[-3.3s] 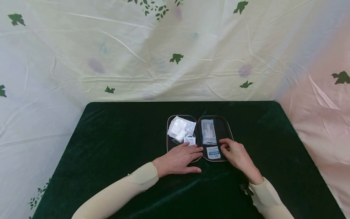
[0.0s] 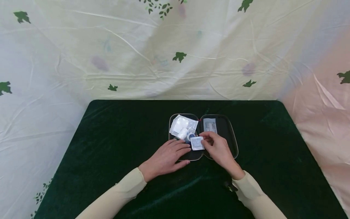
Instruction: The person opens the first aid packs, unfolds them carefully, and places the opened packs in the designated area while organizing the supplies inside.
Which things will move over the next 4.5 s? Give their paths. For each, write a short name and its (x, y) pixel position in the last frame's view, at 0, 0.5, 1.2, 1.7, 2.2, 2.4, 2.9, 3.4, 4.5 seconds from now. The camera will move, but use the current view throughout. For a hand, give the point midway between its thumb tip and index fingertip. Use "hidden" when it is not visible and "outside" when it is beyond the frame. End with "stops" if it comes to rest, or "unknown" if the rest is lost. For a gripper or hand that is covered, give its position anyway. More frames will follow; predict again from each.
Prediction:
small white square wipe packet: (197, 143) (209, 142) (224, 143) (231, 143) (229, 146) (229, 147) (226, 150) (220, 151) (216, 151)
left hand: (191, 156) (197, 155) (203, 161) (203, 161) unknown
right hand: (201, 139) (213, 137) (229, 138) (237, 138) (234, 140) (232, 141) (228, 144) (225, 145) (223, 146)

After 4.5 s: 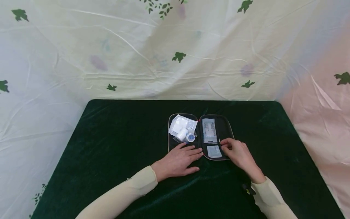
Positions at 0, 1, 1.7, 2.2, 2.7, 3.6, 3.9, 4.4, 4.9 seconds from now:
tape roll in clear wrapper: (191, 137) (191, 137) (191, 137) (191, 137) (190, 137) (198, 130) stops
wrapped white gauze roll: (182, 134) (182, 134) (181, 133) (181, 131) (181, 130) (178, 127) (177, 124) stops
right hand: (222, 146) (217, 137) (197, 133) (191, 134) (192, 132) (202, 125) (205, 122) stops

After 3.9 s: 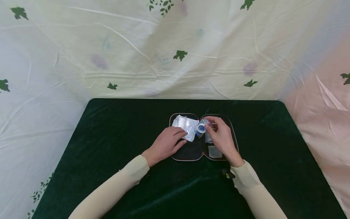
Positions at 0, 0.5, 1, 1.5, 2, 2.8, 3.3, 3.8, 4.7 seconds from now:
tape roll in clear wrapper: (201, 128) (201, 128) (202, 129) (203, 129) (200, 128) (194, 132) (193, 136) (192, 141) (193, 144)
left hand: (187, 138) (189, 140) (189, 133) (192, 128) (188, 140) (187, 144) (187, 143) (187, 142) (191, 145)
right hand: (206, 122) (205, 122) (206, 123) (207, 123) (204, 122) (195, 125) (194, 128) (192, 134) (198, 139)

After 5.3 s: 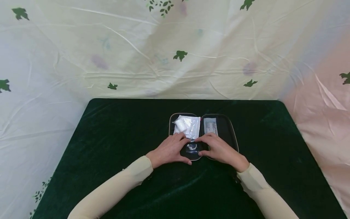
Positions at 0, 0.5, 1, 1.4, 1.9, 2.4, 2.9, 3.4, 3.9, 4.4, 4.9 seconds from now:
wrapped white gauze roll: (181, 125) (181, 125) (181, 125) (181, 125) (181, 125) (181, 125) (179, 124) (179, 124) (177, 126) (177, 130) (178, 134)
left hand: (192, 151) (193, 151) (196, 150) (196, 150) (193, 150) (182, 126) (180, 120) (182, 122) (181, 125) (180, 129) (180, 133)

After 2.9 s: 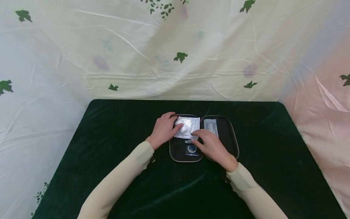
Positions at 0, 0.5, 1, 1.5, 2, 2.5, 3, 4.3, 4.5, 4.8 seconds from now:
wrapped white gauze roll: (179, 125) (179, 125) (178, 127) (178, 131) (179, 135) (179, 138) (179, 139) (180, 148) stops
left hand: (181, 121) (182, 123) (181, 126) (180, 130) (180, 134) (180, 136) (181, 136) (182, 150) stops
right hand: (191, 138) (188, 143) stops

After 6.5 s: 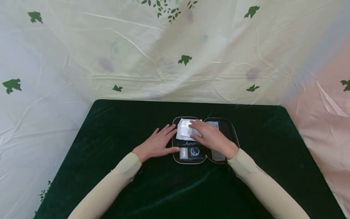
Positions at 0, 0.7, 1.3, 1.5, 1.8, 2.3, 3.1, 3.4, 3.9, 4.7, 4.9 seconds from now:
large white dressing packet: (188, 130) (187, 130) (187, 127) (188, 125) (189, 125) (193, 129) (192, 137) (191, 139) (188, 138) (187, 135) (187, 135)
left hand: (179, 139) (178, 138) (176, 135) (176, 136) (178, 135) (180, 130) stops
right hand: (190, 131) (187, 133) (186, 133) (188, 129) (192, 126) (195, 133) (196, 144) (194, 145) (190, 145) (187, 142) (187, 141)

